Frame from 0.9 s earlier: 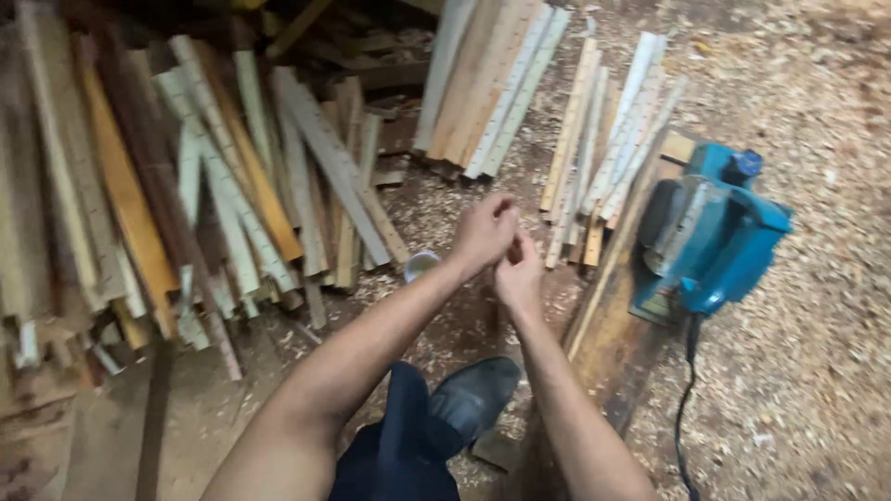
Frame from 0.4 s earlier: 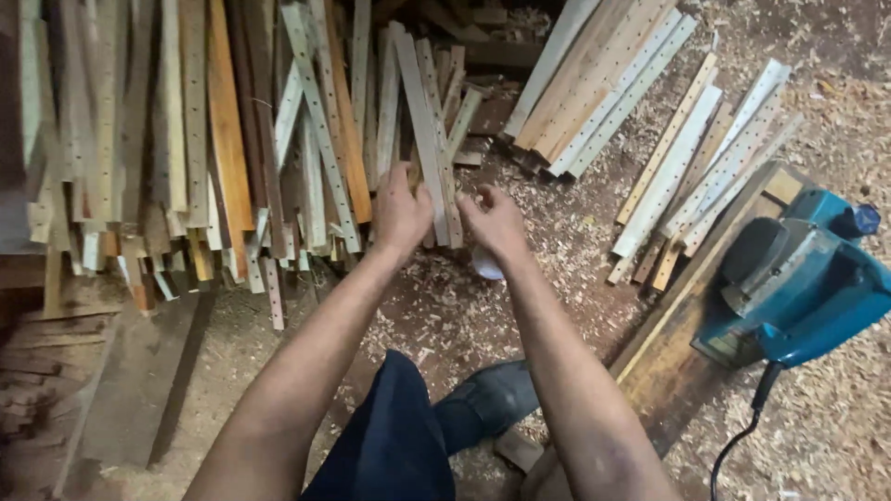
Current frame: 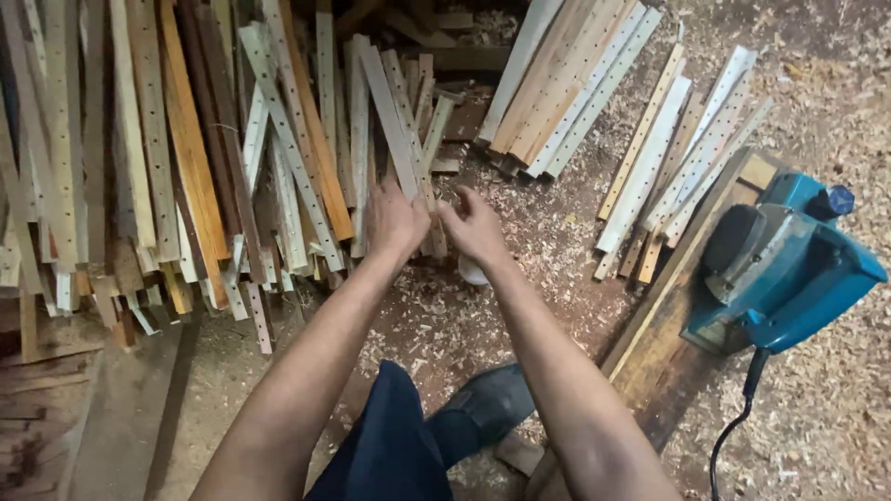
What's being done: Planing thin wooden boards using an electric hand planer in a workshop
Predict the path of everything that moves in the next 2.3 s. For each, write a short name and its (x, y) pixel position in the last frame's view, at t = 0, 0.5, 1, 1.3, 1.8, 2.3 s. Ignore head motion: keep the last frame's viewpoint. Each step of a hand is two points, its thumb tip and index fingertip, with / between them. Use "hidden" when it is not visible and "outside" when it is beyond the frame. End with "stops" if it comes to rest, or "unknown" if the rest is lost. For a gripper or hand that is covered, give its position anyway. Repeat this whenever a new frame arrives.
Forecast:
bundle of thin wooden slats: (405, 146) (407, 154) (406, 158) (408, 173) (547, 188) (570, 206)
small plastic cup: (472, 271) (452, 291) (453, 298) (453, 298) hidden hidden
left hand: (420, 201)/(393, 181) (442, 218)/(393, 182) (432, 219)/(381, 191) (436, 208)/(401, 196) (535, 234)/(517, 218) (514, 228)/(516, 229)
right hand: (431, 203)/(452, 188) (442, 312)/(462, 273) (439, 209)/(450, 205) (390, 171)/(421, 201) (541, 210)/(533, 208) (554, 224)/(583, 213)

